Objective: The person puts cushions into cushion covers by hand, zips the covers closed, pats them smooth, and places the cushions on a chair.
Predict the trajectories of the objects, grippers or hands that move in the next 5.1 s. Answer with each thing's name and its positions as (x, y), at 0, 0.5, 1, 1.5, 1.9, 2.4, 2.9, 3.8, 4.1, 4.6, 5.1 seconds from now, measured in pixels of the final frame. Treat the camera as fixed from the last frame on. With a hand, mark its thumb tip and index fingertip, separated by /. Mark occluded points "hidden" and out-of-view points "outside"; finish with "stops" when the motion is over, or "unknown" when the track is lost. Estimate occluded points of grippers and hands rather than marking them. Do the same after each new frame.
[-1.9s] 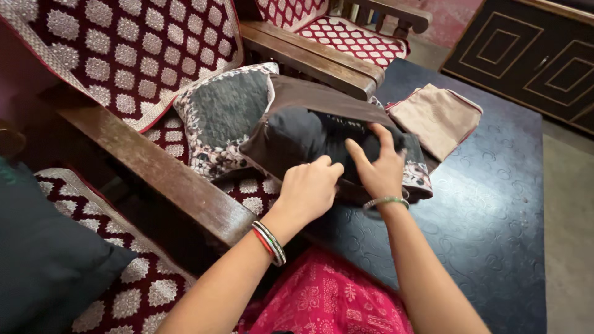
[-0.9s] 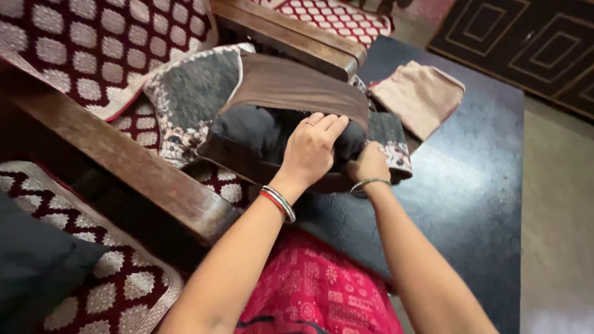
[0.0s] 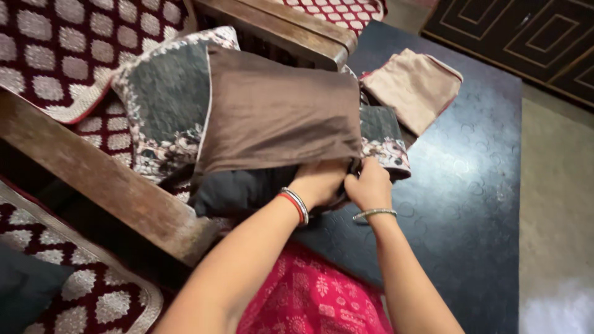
black cushion insert: (251, 188) (222, 195) (288, 190) (253, 125) (242, 136) (312, 166) (295, 193) (312, 191) (315, 191) (315, 198) (319, 198)
floral cushion cover with brown back: (281, 116) (274, 123) (262, 130) (270, 104) (274, 106) (275, 118) (267, 132) (274, 139) (273, 141) (275, 145) (277, 144)
left hand: (342, 188)/(350, 164) (310, 205)/(320, 178) (199, 215)/(192, 210) (253, 192)/(244, 152) (227, 177)/(201, 159) (207, 178)/(206, 178) (188, 201)/(174, 162) (225, 201)/(215, 181) (225, 194)/(223, 183) (225, 195)/(226, 186) (226, 198)/(230, 190)
right hand: (353, 172)/(362, 168) (313, 183)/(321, 164) (223, 186)/(212, 164) (261, 134)/(256, 106) (254, 144)/(248, 117) (233, 160)/(238, 150) (214, 181)/(207, 168) (236, 190)/(244, 182) (234, 195)/(244, 182) (224, 198)/(229, 187) (221, 197)/(229, 189)

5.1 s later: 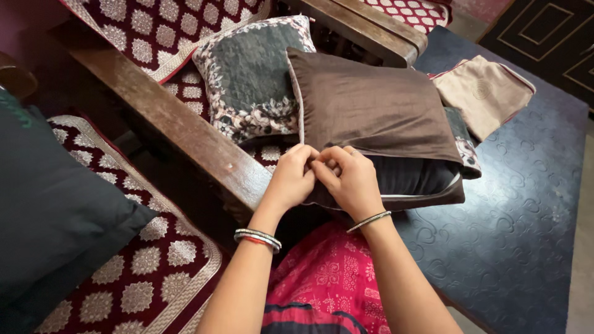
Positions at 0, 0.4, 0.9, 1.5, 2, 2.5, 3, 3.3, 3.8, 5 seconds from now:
black cushion insert: (408, 176) (409, 173) (410, 179) (408, 175) (414, 172) (400, 175) (416, 178) (419, 175) (432, 157) hidden
left hand: (312, 167)/(317, 159) (317, 169)/(315, 159) (317, 171)/(314, 163) (318, 173)/(318, 164) (323, 171)/(322, 165) (310, 171)/(311, 167) (300, 175)/(299, 169) (333, 187)/(336, 163) (360, 144)/(356, 147) (335, 157)/(334, 152)
right hand: (315, 163)/(322, 157) (327, 159)/(328, 151) (330, 167)/(333, 164) (329, 167)/(337, 165) (341, 166)/(345, 167) (322, 166)/(329, 169) (357, 174)/(364, 179) (356, 170)/(362, 172) (369, 135)/(375, 139) (436, 155)/(441, 160)

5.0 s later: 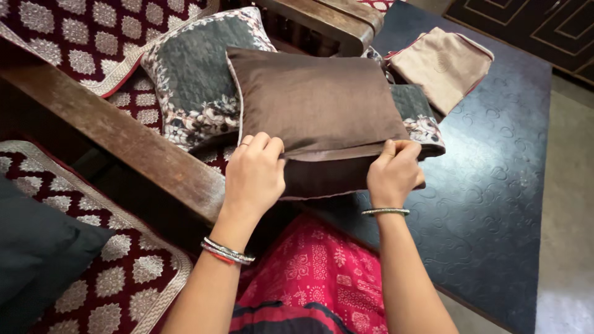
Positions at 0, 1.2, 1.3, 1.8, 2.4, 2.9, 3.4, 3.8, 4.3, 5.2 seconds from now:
floral cushion cover with brown back: (320, 119) (327, 131) (325, 134) (325, 127) (330, 121) (328, 127) (333, 130) (377, 34) (324, 133) (323, 141)
left hand: (285, 156)/(281, 152) (371, 169)/(371, 167) (372, 174)/(372, 171) (356, 113)/(347, 84) (338, 114)/(322, 81) (308, 105)/(261, 91) (278, 98)/(248, 118) (220, 29)/(239, 21) (253, 108)/(250, 117) (308, 117)/(280, 91)
right hand: (391, 141)/(396, 146) (423, 163)/(424, 170) (415, 168)/(418, 174) (416, 119)/(420, 113) (343, 112)/(360, 89) (375, 105)/(401, 102) (392, 106)/(388, 117) (559, 8)/(474, 9) (404, 118)/(396, 120) (345, 120)/(362, 103)

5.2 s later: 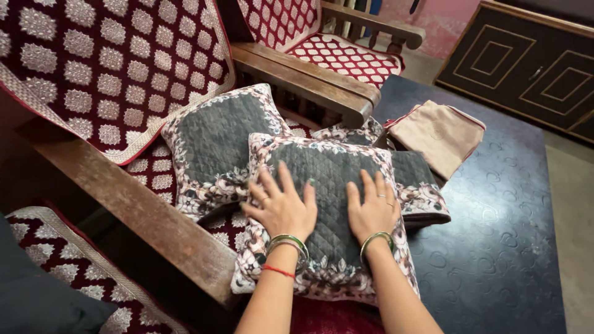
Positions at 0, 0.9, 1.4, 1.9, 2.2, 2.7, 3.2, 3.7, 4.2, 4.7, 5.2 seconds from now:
floral cushion cover with brown back: (327, 212) (300, 189) (156, 122) (155, 126) (154, 140) stops
dark embroidered cushion: (32, 292) (32, 292) (32, 292) (32, 292) (32, 292) (32, 292) (32, 292) outside outside (112, 181) (288, 142)
left hand: (312, 187)/(285, 163) (259, 211)/(202, 168) (161, 161)/(134, 135) (175, 180)/(129, 158) (182, 234)/(127, 214) outside outside outside outside outside (276, 154)/(184, 114)
right hand: (347, 188)/(362, 171) (382, 189)/(394, 180) (182, 168)/(186, 133) (209, 195)/(195, 152) (192, 231)/(190, 198) outside outside outside outside (181, 189)/(235, 152) (347, 154)/(371, 142)

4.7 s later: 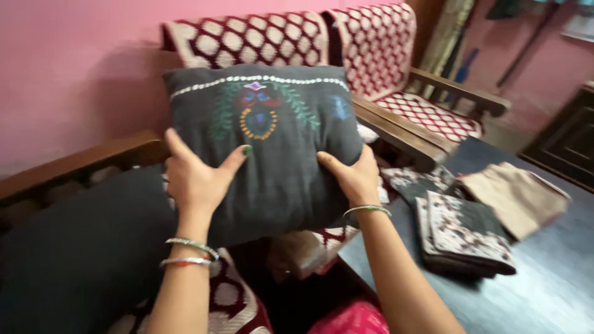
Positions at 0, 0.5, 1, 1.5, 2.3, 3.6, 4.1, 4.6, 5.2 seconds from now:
dark embroidered cushion: (265, 153) (374, 158) (372, 180) (374, 176) (389, 177) (377, 156) stops
second floral cushion cover with brown back: (466, 232) (466, 232) (466, 232) (477, 225) (477, 226) (438, 248) (399, 267) (407, 257) (397, 214)
left hand: (243, 149)/(167, 134) (371, 156)/(318, 120) (376, 196)/(341, 156) (388, 193)/(350, 158) (434, 217)/(408, 180) (391, 181)/(386, 180) (391, 197)/(393, 187) (379, 214)/(358, 174) (292, 229)/(298, 220)
right hand: (320, 156)/(350, 145) (423, 167)/(443, 165) (411, 208)/(436, 204) (442, 221)/(448, 224) (449, 247)/(458, 243) (547, 175)/(527, 171) (414, 208)/(414, 173) (404, 180)/(403, 178) (467, 135)/(458, 140)

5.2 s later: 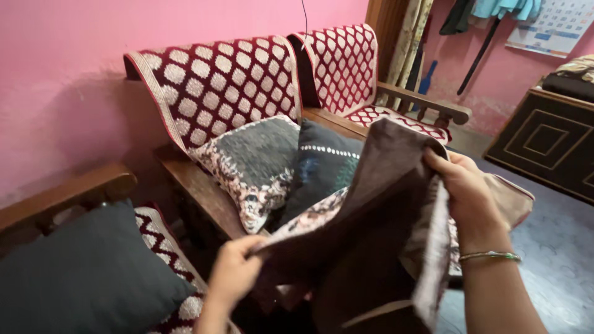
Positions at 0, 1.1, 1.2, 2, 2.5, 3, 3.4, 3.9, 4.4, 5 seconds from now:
dark embroidered cushion: (320, 167) (373, 231) (376, 225) (413, 196) (475, 232) (431, 289) (311, 314) (291, 287) (303, 290) (317, 267)
second floral cushion cover with brown back: (367, 232) (298, 172) (298, 170) (295, 174) (290, 181) (280, 195) stops
left hand: (266, 254)/(272, 244) (316, 163)/(302, 144) (315, 165)/(300, 146) (318, 167)/(299, 146) (320, 204)/(307, 187) (315, 232)/(333, 212) (242, 259)/(246, 242) (216, 233)/(214, 232) (261, 269)/(227, 250) (304, 271)/(259, 251)
right hand: (428, 150)/(421, 154) (365, 174)/(367, 148) (360, 175)/(364, 146) (454, 194)/(461, 178) (544, 221)/(544, 212) (509, 232)/(508, 227) (391, 245)/(381, 236) (347, 237)/(386, 188) (350, 261)/(375, 201) (327, 247)/(331, 225)

